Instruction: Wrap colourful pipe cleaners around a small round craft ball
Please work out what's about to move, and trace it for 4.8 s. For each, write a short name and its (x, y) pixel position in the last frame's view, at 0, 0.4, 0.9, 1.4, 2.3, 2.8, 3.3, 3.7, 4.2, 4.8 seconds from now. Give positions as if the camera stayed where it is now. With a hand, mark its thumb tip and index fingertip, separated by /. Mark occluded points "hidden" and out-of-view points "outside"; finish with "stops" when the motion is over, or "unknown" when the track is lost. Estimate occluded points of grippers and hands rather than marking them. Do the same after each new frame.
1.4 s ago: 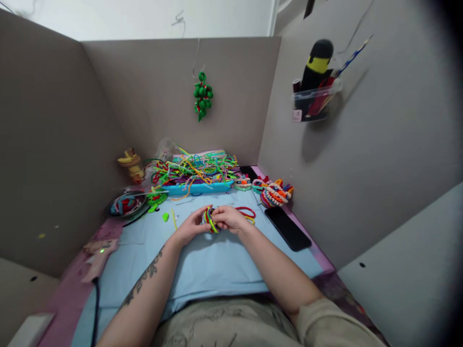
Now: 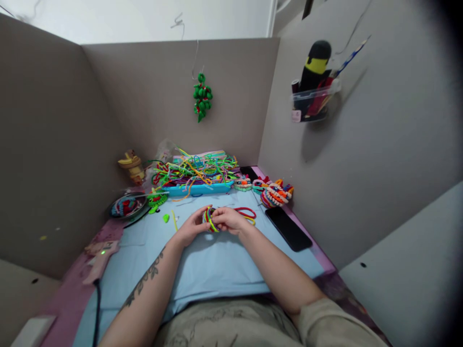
multicoloured pipe cleaner ball: (211, 219) (211, 220) (210, 220) (210, 219) (210, 220) (204, 212) (202, 211) (206, 213) (204, 205) (205, 206)
left hand: (211, 225)/(212, 207) (211, 224)/(212, 206) (212, 227)/(213, 208) (213, 226)/(213, 208) (215, 229)/(215, 210) (208, 217)/(203, 205) (206, 214)/(201, 200) (211, 218)/(207, 203) (205, 218)/(204, 210) (204, 216)/(206, 214)

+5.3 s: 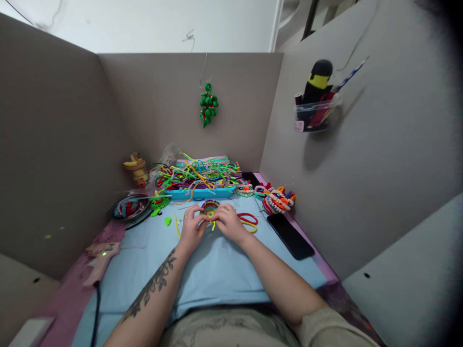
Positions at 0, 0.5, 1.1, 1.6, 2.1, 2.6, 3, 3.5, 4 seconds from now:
multicoloured pipe cleaner ball: (210, 210) (215, 207) (211, 217) (213, 217) (214, 223) (213, 227) (214, 227) (213, 221) (210, 216)
left hand: (206, 220)/(209, 220) (211, 223)/(211, 227) (205, 218)/(205, 223) (203, 216)/(206, 210) (211, 221)/(211, 221) (213, 225)/(214, 226) stops

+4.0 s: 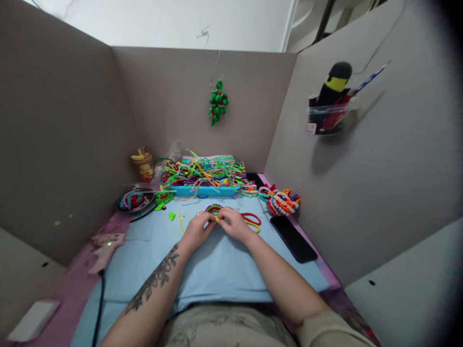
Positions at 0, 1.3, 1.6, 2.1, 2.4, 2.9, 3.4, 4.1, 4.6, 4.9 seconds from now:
multicoloured pipe cleaner ball: (214, 213) (216, 219) (216, 220) (216, 221) (217, 220) (218, 223) (218, 222) (207, 212) (214, 209) (211, 207)
left hand: (214, 222)/(216, 223) (213, 220)/(214, 221) (214, 221)/(214, 222) (214, 221)/(214, 222) (214, 220)/(214, 221) (217, 224)/(218, 225) (216, 223)/(214, 225) (198, 212)/(201, 207) (204, 210)/(209, 208) (205, 213)/(207, 208)
right hand: (220, 220)/(218, 223) (220, 220)/(219, 221) (221, 219)/(219, 221) (222, 216)/(221, 218) (221, 214)/(219, 216) (220, 224)/(220, 223) (220, 219)/(220, 221) (234, 201)/(227, 201) (222, 206)/(223, 209) (220, 210)/(221, 210)

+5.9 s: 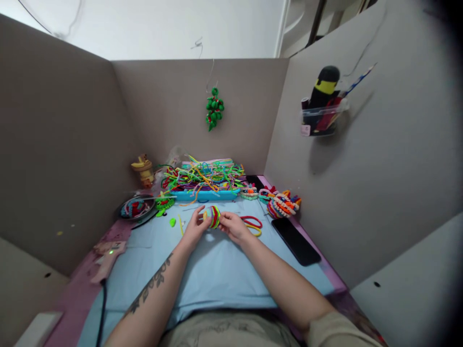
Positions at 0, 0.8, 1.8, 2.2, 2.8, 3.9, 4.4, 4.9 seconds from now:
multicoloured pipe cleaner ball: (212, 217) (212, 217) (214, 214) (210, 217) (211, 220) (203, 220) (205, 219) (205, 211)
left hand: (211, 217)/(206, 207) (212, 219)/(209, 207) (205, 215)/(208, 214) (209, 220)/(205, 212) (215, 229)/(210, 207) (172, 225)/(182, 218) (191, 225)/(200, 220) (193, 228)/(203, 223)
right hand: (218, 217)/(217, 220) (218, 218)/(218, 220) (222, 216)/(223, 218) (221, 219)/(222, 222) (227, 214)/(222, 209) (206, 229)/(201, 212) (220, 211)/(219, 204) (209, 221)/(203, 205)

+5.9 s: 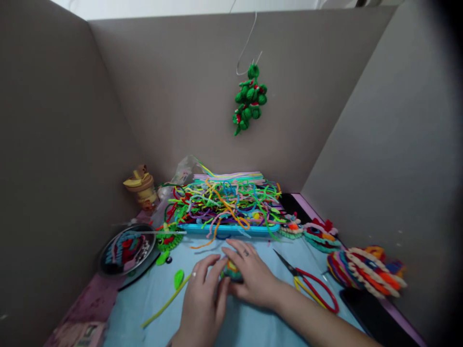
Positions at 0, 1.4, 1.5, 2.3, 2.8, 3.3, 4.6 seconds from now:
pale yellow pipe cleaner: hidden (190, 241) (182, 235) (166, 230) (204, 264) (227, 290) (263, 255)
left hand: (223, 280)/(228, 261) (167, 254)/(173, 246) (143, 256)/(150, 255) (132, 255)/(128, 255) (170, 261)/(175, 260) (190, 271)/(191, 281) (225, 285)/(224, 295)
right hand: (229, 284)/(222, 251) (202, 232)/(201, 234) (207, 220)/(204, 222) (186, 206)/(179, 205) (216, 265)/(211, 270) (244, 300)/(236, 307) (230, 285)/(227, 282)

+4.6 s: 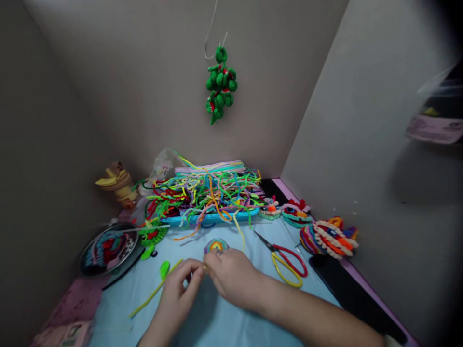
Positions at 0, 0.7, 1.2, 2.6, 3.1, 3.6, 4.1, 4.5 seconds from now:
pale yellow pipe cleaner: (241, 238) (221, 246) (211, 240) (168, 290) (160, 292) (162, 280) (184, 230) (172, 215)
pale yellow pipe cleaner: hidden hidden hidden hidden hidden (206, 203) (207, 205) (193, 207)
left hand: (205, 270)/(205, 279) (180, 264)/(179, 276) (166, 257)/(166, 265) (202, 276)/(210, 269) (195, 265)/(200, 274) (188, 260)/(193, 262) (201, 211)/(203, 214) (180, 207)/(182, 209)
right hand: (211, 269)/(209, 267) (235, 241)/(234, 247) (257, 221)/(254, 228) (212, 269)/(209, 273) (207, 200)/(206, 200) (210, 198)/(210, 202) (206, 212)/(201, 216) (205, 207)/(201, 210)

